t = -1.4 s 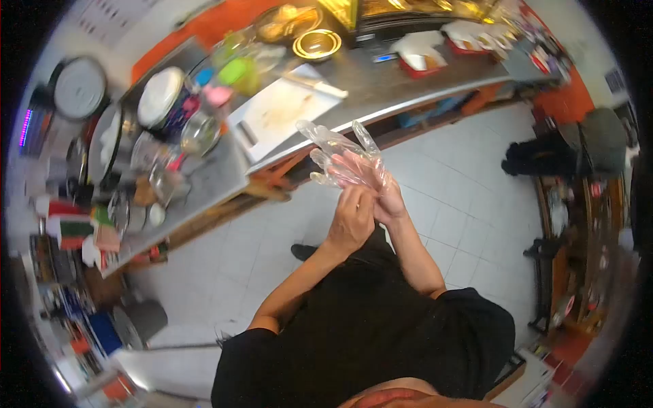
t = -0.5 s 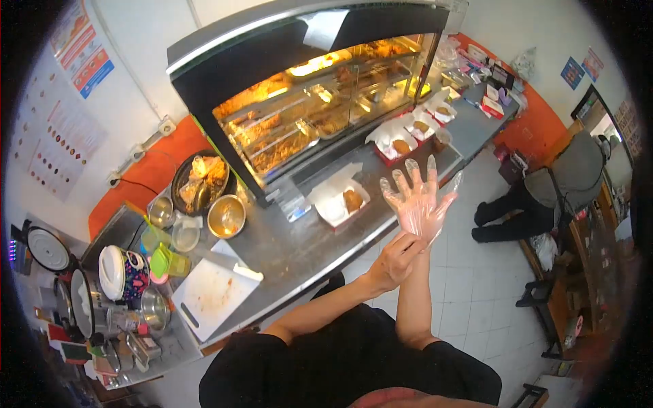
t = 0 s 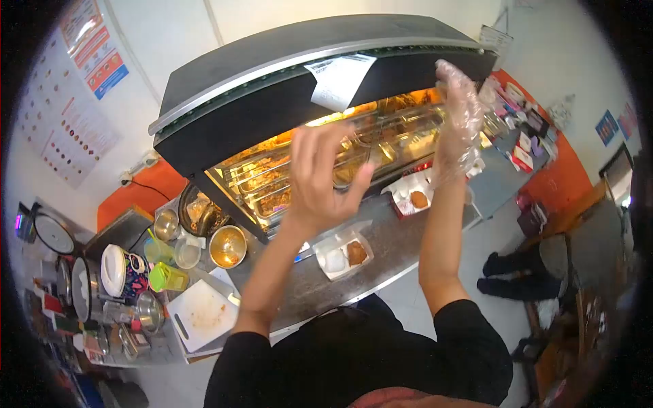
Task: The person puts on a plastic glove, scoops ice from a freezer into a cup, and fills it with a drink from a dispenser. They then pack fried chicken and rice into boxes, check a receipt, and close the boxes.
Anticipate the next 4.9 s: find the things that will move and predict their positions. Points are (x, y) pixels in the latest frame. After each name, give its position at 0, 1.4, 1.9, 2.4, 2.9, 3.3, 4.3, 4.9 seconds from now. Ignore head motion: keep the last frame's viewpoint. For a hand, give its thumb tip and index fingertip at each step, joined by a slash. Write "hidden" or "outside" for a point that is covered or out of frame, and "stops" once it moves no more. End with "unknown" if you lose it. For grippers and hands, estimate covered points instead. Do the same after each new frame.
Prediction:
left hand: (375, 168)/(357, 137) (336, 114)/(326, 112) (336, 116)/(319, 110) (335, 120)/(317, 114) (326, 260)/(315, 270) (333, 267)/(327, 267) (342, 255)/(334, 251) (327, 296)/(326, 298)
right hand: (452, 84)/(442, 73) (390, 55)/(389, 50) (387, 55)/(387, 51) (387, 55)/(387, 51) (389, 55)/(388, 50) (395, 53)/(398, 49) (340, 228)/(343, 224) (292, 273)/(299, 268)

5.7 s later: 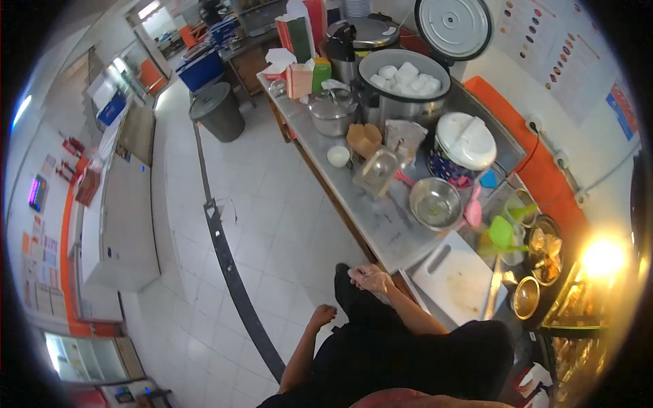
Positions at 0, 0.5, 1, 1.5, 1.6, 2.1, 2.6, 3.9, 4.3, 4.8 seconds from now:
blue and orange takeaway box: hidden hidden hidden (333, 16) (333, 15) (332, 14) (332, 15) (330, 4) outside outside
left hand: (337, 307)/(337, 310) (282, 133)/(284, 135) (320, 12)/(322, 15) (336, 10)/(335, 11) (335, 10)/(335, 12) (335, 11)/(333, 10) (336, 13)/(336, 12) (338, 14)/(339, 11) outside outside
right hand: (350, 273)/(353, 279) (289, 121)/(290, 127) (285, 83)/(284, 90) (286, 77)/(286, 80) (285, 75)/(285, 79) (286, 70)/(286, 76) (290, 60)/(288, 64) (336, 16)/(338, 19) (337, 16)/(338, 19) (294, 19)/(295, 20)

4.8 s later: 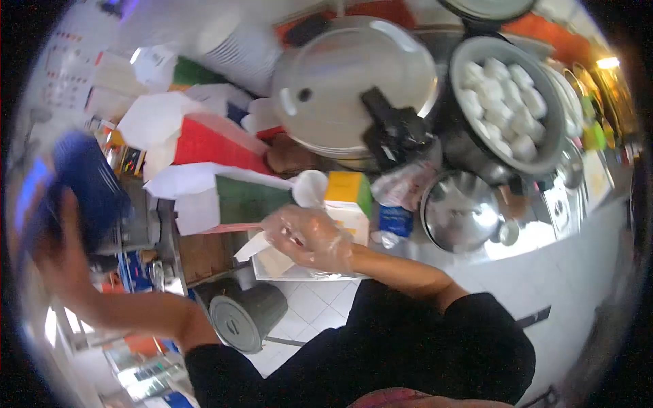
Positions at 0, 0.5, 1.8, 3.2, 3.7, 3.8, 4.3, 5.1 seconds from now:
blue and orange takeaway box: (82, 194) (530, 297) hidden hidden (630, 190) (625, 186) (626, 171) (626, 171)
left hand: (72, 196)/(50, 188) (539, 321)/(543, 309) unknown
right hand: (277, 231)/(276, 226) (536, 312)/(542, 307) unknown

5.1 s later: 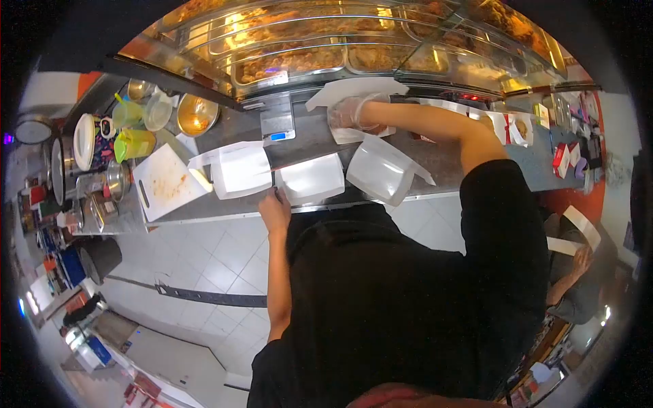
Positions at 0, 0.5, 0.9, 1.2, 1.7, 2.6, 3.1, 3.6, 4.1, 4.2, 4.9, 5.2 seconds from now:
blue and orange takeaway box: (240, 169) (240, 169) (240, 169) (240, 169) (240, 169) (245, 167) (239, 195) (251, 175) stops
blue and orange takeaway box: (382, 170) (382, 170) (382, 170) (382, 170) (382, 170) (382, 170) (382, 170) (390, 180) (415, 171) (424, 166) (423, 192) (433, 197)
blue and orange takeaway box: (311, 180) (310, 177) (310, 174) (312, 179) (308, 179) (309, 176) (306, 161) (318, 171) (334, 164) (345, 162) (348, 157) (341, 158)
paper-wrapped rice ball: (342, 115) (384, 117) (377, 176) (361, 180) (367, 176) (377, 172) stops
left hand: (281, 190)/(278, 196) (347, 182)/(331, 180) (350, 169)/(342, 168) (349, 173)/(345, 172) (316, 186)/(314, 183) (218, 195)/(214, 196) (209, 206)/(207, 211) (297, 160)/(288, 158) (343, 206)/(344, 190) (355, 197)/(359, 188) (355, 195)/(366, 186) (344, 197)/(356, 185)
right hand: (343, 122)/(333, 123) (399, 147)/(368, 111) (375, 166)/(379, 172) (352, 183)/(368, 175) (345, 184)/(353, 178) (297, 194)/(299, 188) (320, 193)/(328, 183) (383, 210)/(379, 202) (399, 194)/(399, 185) (405, 191)/(406, 184) (414, 217)/(416, 215) (426, 217)/(427, 215)

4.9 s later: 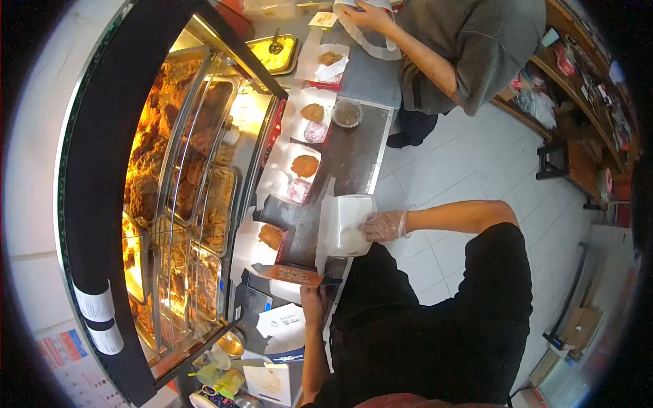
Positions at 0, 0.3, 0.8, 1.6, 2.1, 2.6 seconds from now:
blue and orange takeaway box: (348, 224) (354, 219) (335, 266) (349, 259) (361, 248) (335, 246)
blue and orange takeaway box: (290, 280) (292, 283) (289, 278) (295, 273) (304, 251) (277, 259)
left hand: (323, 289)/(320, 277) (322, 295)/(318, 281) (315, 284)/(312, 280) (326, 285)/(322, 279) (320, 231)/(320, 235) (295, 257)/(297, 254)
right hand: (372, 239)/(371, 236) (375, 230)/(374, 227) (357, 269)/(355, 266) (368, 258)/(360, 257) (374, 262)/(370, 258) (350, 261)/(346, 259)

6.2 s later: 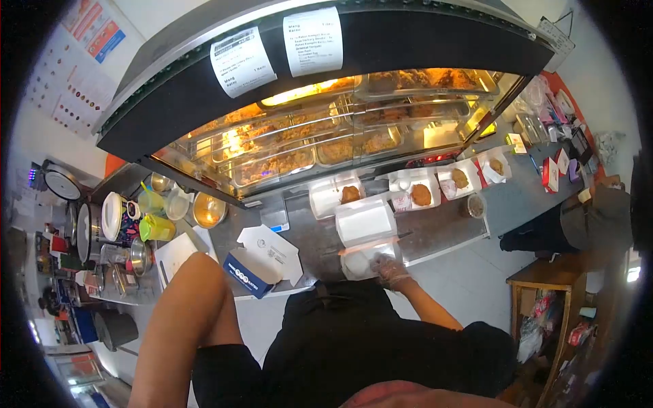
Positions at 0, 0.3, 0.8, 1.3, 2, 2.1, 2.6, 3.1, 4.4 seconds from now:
blue and orange takeaway box: (259, 263) (259, 263) (259, 263) (259, 263) (251, 266) (253, 265) (215, 294) (190, 299) (298, 276)
blue and orange takeaway box: hidden hidden hidden hidden hidden hidden hidden (227, 277) (290, 238)
right hand: (376, 279)/(374, 267) (379, 276)/(373, 266) (380, 278)/(375, 270) (371, 277)/(375, 267) (321, 274)/(328, 261) (284, 270)/(288, 263) (233, 281)/(231, 286) (220, 274)/(228, 276) (324, 297)/(333, 300)

